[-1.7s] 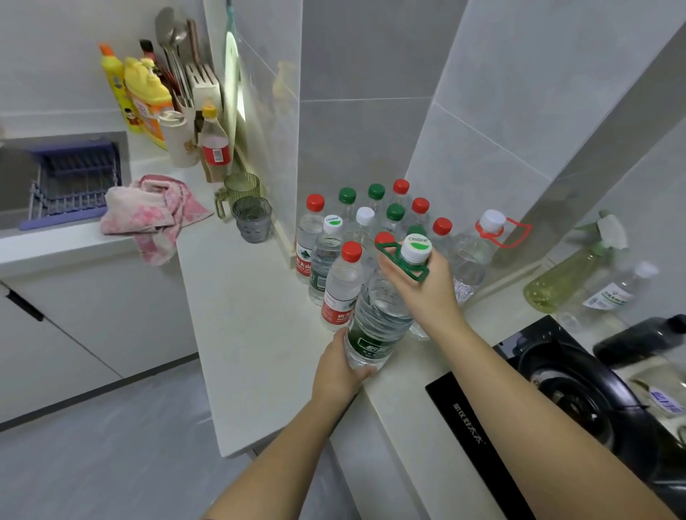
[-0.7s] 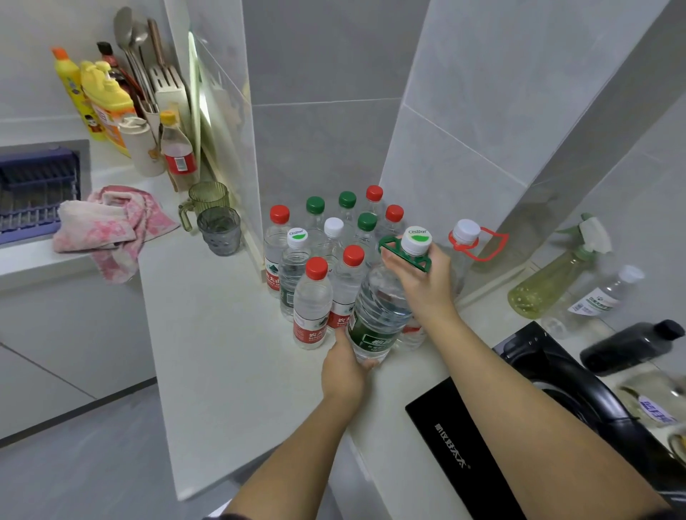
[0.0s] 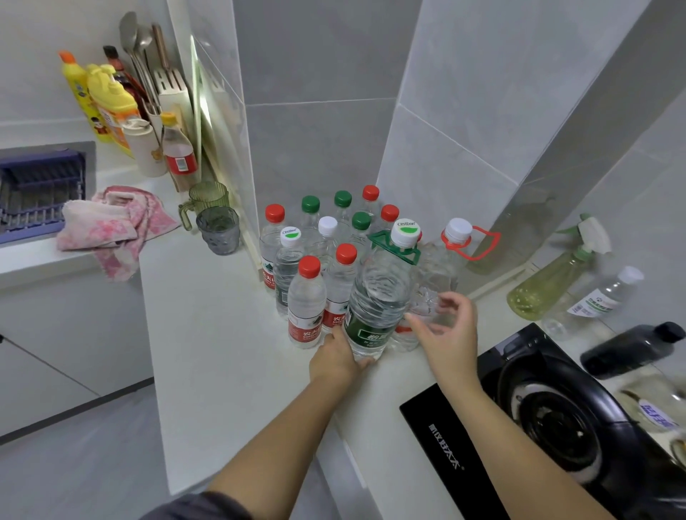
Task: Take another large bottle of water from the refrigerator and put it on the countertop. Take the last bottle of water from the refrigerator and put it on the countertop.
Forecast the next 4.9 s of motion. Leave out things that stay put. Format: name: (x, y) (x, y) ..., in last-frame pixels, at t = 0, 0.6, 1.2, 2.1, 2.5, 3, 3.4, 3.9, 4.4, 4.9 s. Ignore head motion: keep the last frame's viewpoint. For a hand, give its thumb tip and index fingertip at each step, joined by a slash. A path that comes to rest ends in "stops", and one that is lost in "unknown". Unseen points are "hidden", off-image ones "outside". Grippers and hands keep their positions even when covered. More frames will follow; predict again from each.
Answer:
left hand: (372, 356)/(342, 333) (371, 357)/(343, 327) (307, 423)/(261, 370) unknown
right hand: (403, 317)/(436, 292) (389, 336)/(434, 293) (338, 417)/(359, 366) unknown

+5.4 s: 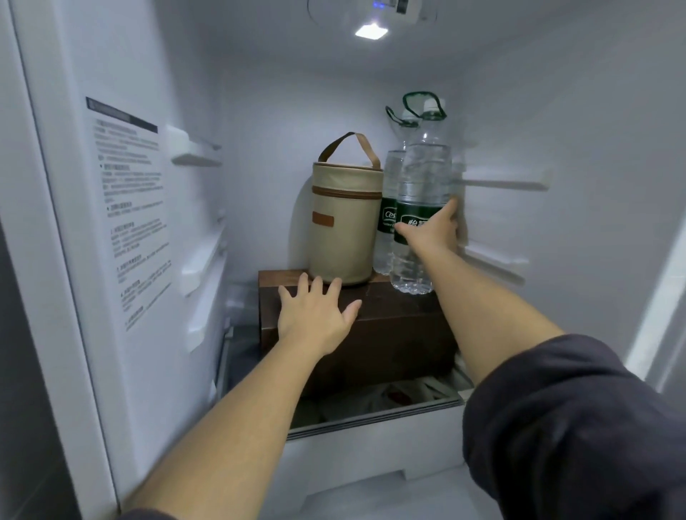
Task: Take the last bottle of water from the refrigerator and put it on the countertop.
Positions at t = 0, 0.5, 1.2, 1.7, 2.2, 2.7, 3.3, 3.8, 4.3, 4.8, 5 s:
large water bottle with green label and handle: (421, 204) (409, 212) (409, 210) (420, 206) (469, 236) outside hidden hidden hidden hidden hidden
left hand: (357, 298)/(337, 274) (368, 303)/(338, 274) (420, 304)/(384, 275) (423, 308)/(390, 273) (422, 334)/(403, 274) (517, 410)/(497, 317) unknown
right hand: (396, 225)/(452, 199) (389, 232)/(436, 199) (393, 168)/(438, 163) (417, 108)/(427, 108) (511, 143)/(515, 155) unknown

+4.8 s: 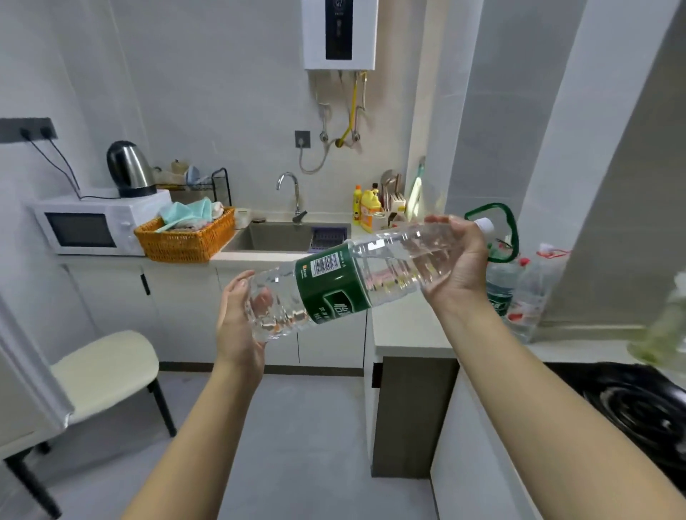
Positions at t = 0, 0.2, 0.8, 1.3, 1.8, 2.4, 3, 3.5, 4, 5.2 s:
large water bottle with green label and handle: (359, 277) (400, 275) (427, 248) (440, 276) (448, 284) (453, 285) (465, 285) (465, 280) (467, 280) (473, 296)
left hand: (247, 279)/(258, 272) (295, 276)/(305, 273) (368, 253)/(373, 255) (403, 302)/(409, 304) (431, 323)/(428, 318) (452, 330)/(438, 317) (463, 328)/(446, 317) (464, 327)/(447, 315) (447, 327)/(437, 309) (440, 274)/(434, 274)
right hand: (439, 221)/(433, 224) (473, 224)/(469, 226) (475, 213)/(472, 213) (457, 234)/(475, 242) (455, 250)/(462, 245) (451, 257)/(457, 253) (466, 257)/(471, 252) (465, 249)/(469, 244) (462, 288)/(489, 271) (498, 310)/(515, 321)

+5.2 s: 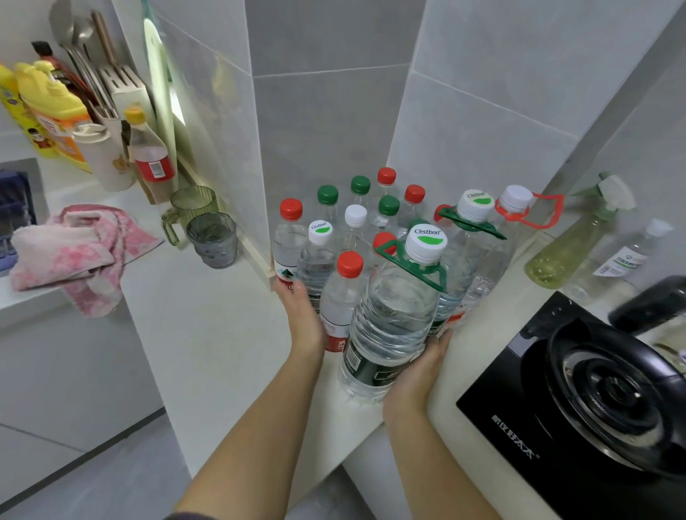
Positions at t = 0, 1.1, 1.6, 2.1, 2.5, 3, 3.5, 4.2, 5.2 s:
left hand: (298, 277)/(279, 270) (333, 214)/(313, 180) (390, 224)/(374, 183) (387, 222)/(358, 185) (386, 223)/(358, 185) (296, 218)/(276, 218) (277, 255)/(278, 260) (267, 218)/(229, 212) unknown
right hand: (434, 329)/(450, 325) (533, 234)/(545, 204) (527, 161)/(556, 169) (401, 180)/(391, 149) (376, 225)/(365, 181) (385, 229)/(361, 181) (381, 239)/(357, 190) (372, 170)/(351, 131) unknown

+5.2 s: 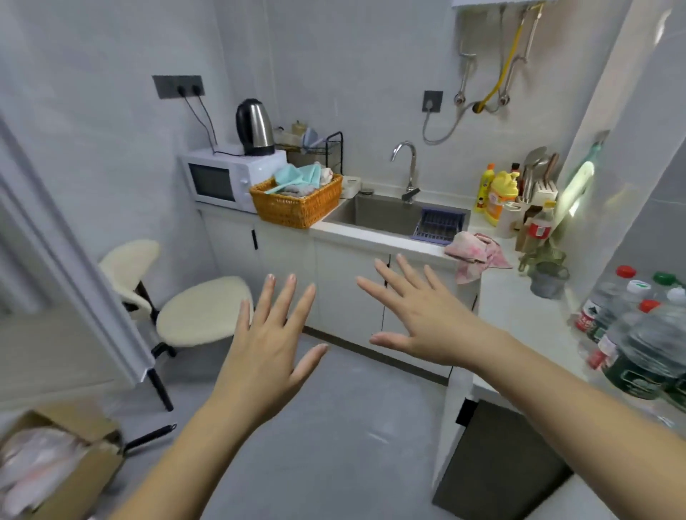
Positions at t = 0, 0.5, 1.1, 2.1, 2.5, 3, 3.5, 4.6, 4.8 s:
left hand: (324, 340)/(310, 284) (52, 434)/(28, 372) outside outside outside outside outside outside outside
right hand: (367, 335)/(357, 273) (107, 425)/(75, 356) outside outside outside outside outside outside outside

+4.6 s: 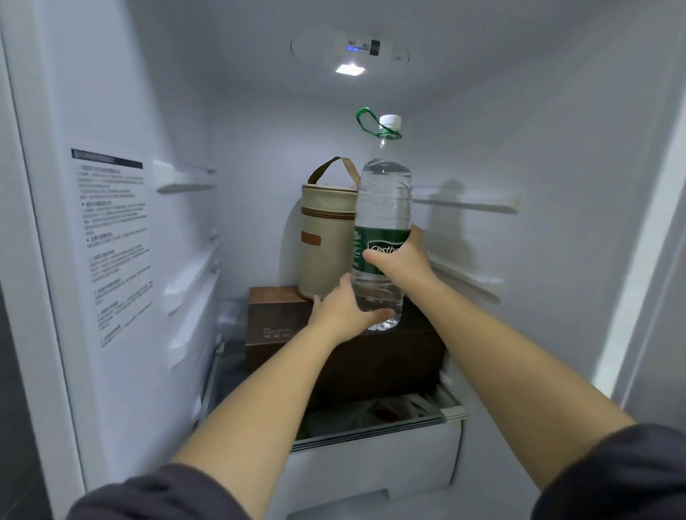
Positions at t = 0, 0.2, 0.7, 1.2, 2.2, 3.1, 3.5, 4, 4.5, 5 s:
large water bottle with green label and handle: (382, 231) (380, 231) (383, 231) (415, 231) hidden hidden hidden hidden hidden hidden
left hand: (394, 309)/(354, 275) (393, 313)/(355, 288) (391, 312)/(360, 287) (401, 323)/(377, 281) outside/(595, 448) unknown
right hand: (364, 253)/(396, 227) (361, 249)/(394, 226) (368, 155)/(392, 151) (421, 141)/(434, 143) unknown

